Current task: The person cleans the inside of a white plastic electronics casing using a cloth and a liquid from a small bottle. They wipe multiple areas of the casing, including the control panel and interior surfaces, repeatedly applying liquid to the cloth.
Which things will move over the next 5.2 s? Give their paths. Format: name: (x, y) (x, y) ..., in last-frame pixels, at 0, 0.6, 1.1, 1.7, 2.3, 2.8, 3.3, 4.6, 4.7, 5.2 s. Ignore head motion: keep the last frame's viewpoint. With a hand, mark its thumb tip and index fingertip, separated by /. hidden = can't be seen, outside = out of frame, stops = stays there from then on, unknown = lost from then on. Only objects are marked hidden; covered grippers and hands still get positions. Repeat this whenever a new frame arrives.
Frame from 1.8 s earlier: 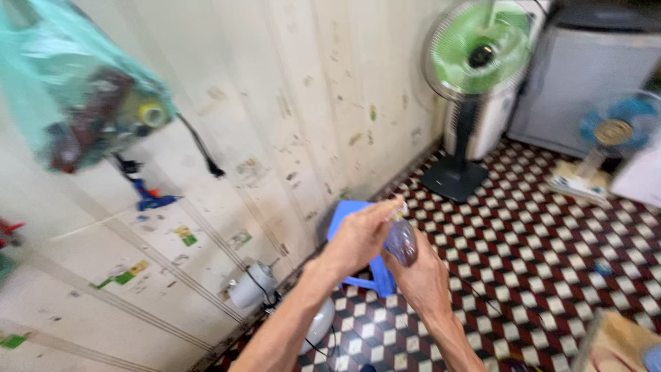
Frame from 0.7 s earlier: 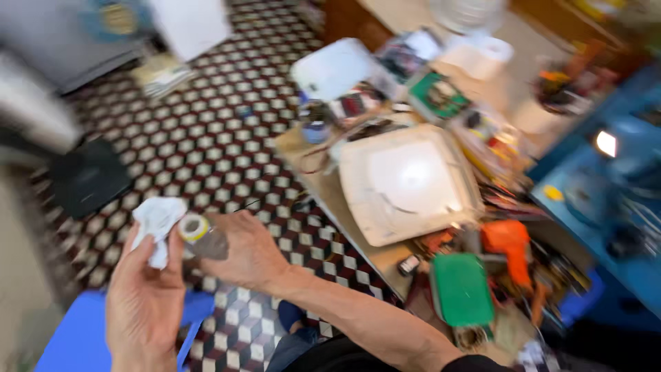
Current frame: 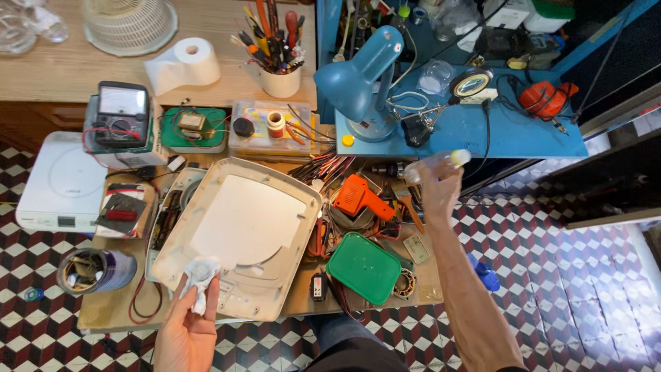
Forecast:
small clear plastic bottle with yellow neck: (436, 166) (466, 124) hidden hidden hidden hidden hidden hidden hidden hidden
crumpled white cloth: (199, 277) (262, 211) (234, 215) (253, 225) (225, 155) (226, 159) (211, 159) (179, 185) (180, 180) (199, 167)
white plastic casing cover: (240, 236) (240, 236) (240, 236) (240, 236) (252, 244) (254, 243) (256, 241) (259, 240) stops
left hand: (192, 287)/(196, 264) (252, 218)/(255, 209) (221, 222)/(229, 215) (197, 220)/(199, 214) (190, 195)/(192, 191) (190, 197)/(192, 191) (191, 197)/(192, 191) (189, 200)/(190, 195) (190, 199)/(188, 193) (151, 258)/(156, 248)
right hand: (422, 166)/(441, 160) (447, 133)/(476, 115) (239, 217)/(241, 210) (257, 217)/(265, 212) (228, 164)/(224, 154) (230, 170)/(223, 160) (214, 158)/(212, 155) (180, 186)/(180, 182) (183, 181)/(184, 177) (197, 163)/(201, 165)

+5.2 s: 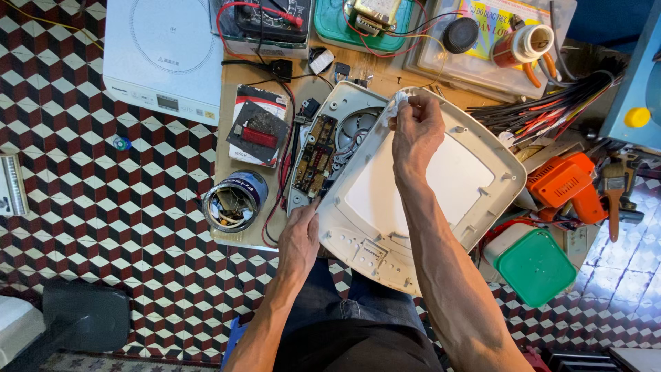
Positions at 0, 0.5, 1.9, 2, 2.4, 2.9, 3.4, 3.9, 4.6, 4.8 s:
crumpled white cloth: (399, 104) (360, 152) (372, 172) (403, 130) (392, 120) (396, 106) (407, 91) (354, 149) (372, 149) (358, 150)
white plastic casing cover: (418, 192) (414, 194) (395, 215) (400, 214) (405, 205) (404, 202) (408, 197) (411, 199) (423, 207) (425, 200)
left hand: (316, 216)/(315, 199) (314, 225)/(314, 204) (311, 236)/(304, 216) (314, 242)/(306, 215) (317, 239)/(312, 210) (315, 236)/(309, 208) (316, 237)/(310, 210) (316, 237)/(311, 209) (316, 237)/(318, 211) (317, 238)/(318, 208)
right hand: (400, 98)/(399, 99) (368, 137)/(370, 136) (372, 165)/(370, 159) (409, 127)/(407, 124) (400, 113)/(393, 114) (393, 110)/(396, 104) (407, 92)/(406, 86) (354, 159)/(351, 150) (376, 149)/(376, 146) (359, 155)/(356, 152)

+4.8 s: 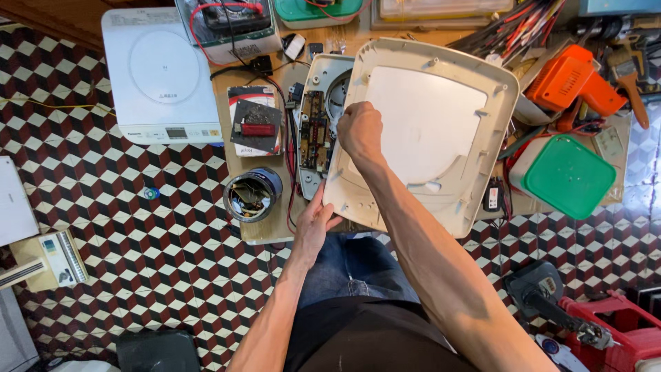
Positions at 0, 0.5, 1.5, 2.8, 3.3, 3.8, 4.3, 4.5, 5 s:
crumpled white cloth: (344, 116) (328, 176) (331, 235) (378, 243) (332, 231) (331, 222) (380, 239) (395, 245) hidden
white plastic casing cover: (419, 136) (422, 146) (407, 150) (406, 152) (411, 154) (413, 154) (410, 153) stops
left hand: (330, 206)/(324, 180) (324, 211)/(328, 187) (329, 195)/(333, 194) (326, 191)/(332, 189) (332, 190)/(341, 191) (331, 192)/(340, 191) (329, 190)/(335, 191) (328, 190)/(333, 190) (327, 188)/(330, 188)
right hand: (346, 119)/(343, 119) (340, 168)/(338, 163) (337, 237)/(339, 234) (382, 247)/(384, 237) (340, 235)/(338, 226) (329, 236)/(330, 228) (383, 252)/(384, 238) (392, 247)/(392, 239) (384, 248)/(381, 242)

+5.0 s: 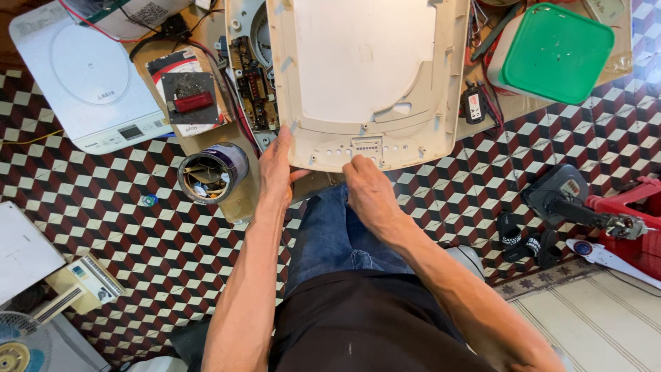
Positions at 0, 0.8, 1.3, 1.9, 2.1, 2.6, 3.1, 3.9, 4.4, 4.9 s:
crumpled white cloth: hidden hidden hidden (374, 181) (373, 179) (375, 178) (377, 181) (419, 163) (409, 187) (421, 184)
left hand: (282, 130)/(293, 133) (281, 127)/(291, 129) (275, 127)/(285, 132) (344, 165)/(361, 169) (340, 165)/(357, 169) (340, 166)/(357, 171) (341, 166)/(357, 171) (339, 165)/(353, 168) (392, 183)/(400, 170) (416, 199)/(415, 182)
right hand: (362, 182)/(357, 176) (401, 178)/(402, 172) (393, 174)/(390, 169) (376, 177)/(374, 169) (383, 185)/(382, 176) (379, 181)/(381, 177) (385, 181)/(386, 174) (421, 168)/(419, 159) (423, 179)/(411, 169) (426, 186)/(420, 183)

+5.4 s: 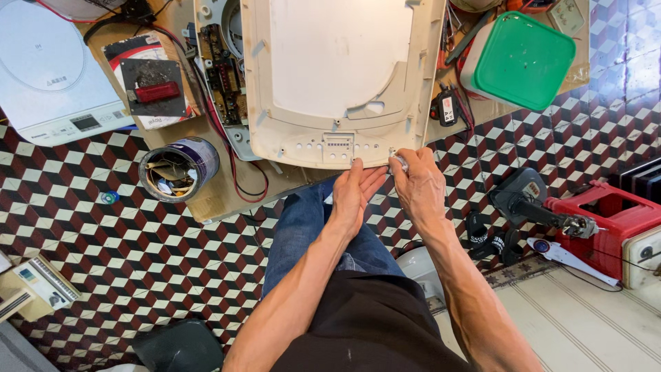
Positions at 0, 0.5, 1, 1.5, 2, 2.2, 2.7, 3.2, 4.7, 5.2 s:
crumpled white cloth: (400, 162) (394, 162) (391, 166) (393, 166) (378, 165) (387, 151) (326, 147) hidden hidden hidden
white plastic casing cover: (340, 64) (343, 61) (342, 61) (352, 59) (349, 45) (334, 49) (323, 57) (322, 75) (328, 61) (328, 61)
left hand: (355, 161)/(373, 164) (357, 164)/(374, 166) (353, 163)/(370, 164) (347, 165)/(361, 166) (338, 159)/(352, 162) (318, 156)/(330, 159) (301, 158)/(315, 150) (293, 163)/(294, 151) (297, 157)/(295, 147) (296, 159)/(297, 146)
right hand: (395, 164)/(400, 156) (388, 162)/(390, 157) (396, 164)/(397, 158) (390, 165)/(391, 161) (385, 170)/(386, 163) (388, 157)/(388, 146) (330, 146)/(324, 139) (321, 150)/(318, 144) (321, 137)/(318, 133) (340, 153)/(334, 151)

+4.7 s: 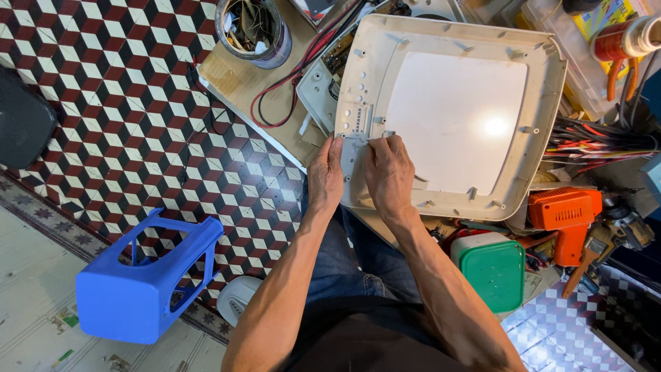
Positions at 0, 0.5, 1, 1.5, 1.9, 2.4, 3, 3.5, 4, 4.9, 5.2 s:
crumpled white cloth: hidden hidden (347, 187) (359, 189) (355, 190) (340, 181) (339, 188) (338, 187) (380, 195) (507, 220) (581, 252)
white plastic casing cover: (448, 119) (447, 117) (443, 120) (445, 119) (445, 120) (450, 116) (450, 120) (451, 121) (448, 125) (458, 140) (458, 140)
left hand: (338, 138)/(340, 131) (337, 138)/(342, 132) (335, 140)/(343, 134) (335, 139)/(343, 135) (336, 139)/(344, 135) (332, 138)/(343, 136) (333, 138)/(344, 136) (332, 138)/(344, 136) (334, 134)/(344, 135) (511, 217)/(513, 211) (593, 250)/(572, 235)
right hand: (368, 150)/(371, 145) (364, 176)/(363, 169) (355, 188)/(356, 182) (369, 189)/(368, 185) (362, 193)/(361, 189) (345, 184)/(346, 176) (346, 194)/(342, 186) (340, 190)/(342, 186) (344, 202)/(341, 196) (521, 230)/(513, 215) (601, 271)/(591, 251)

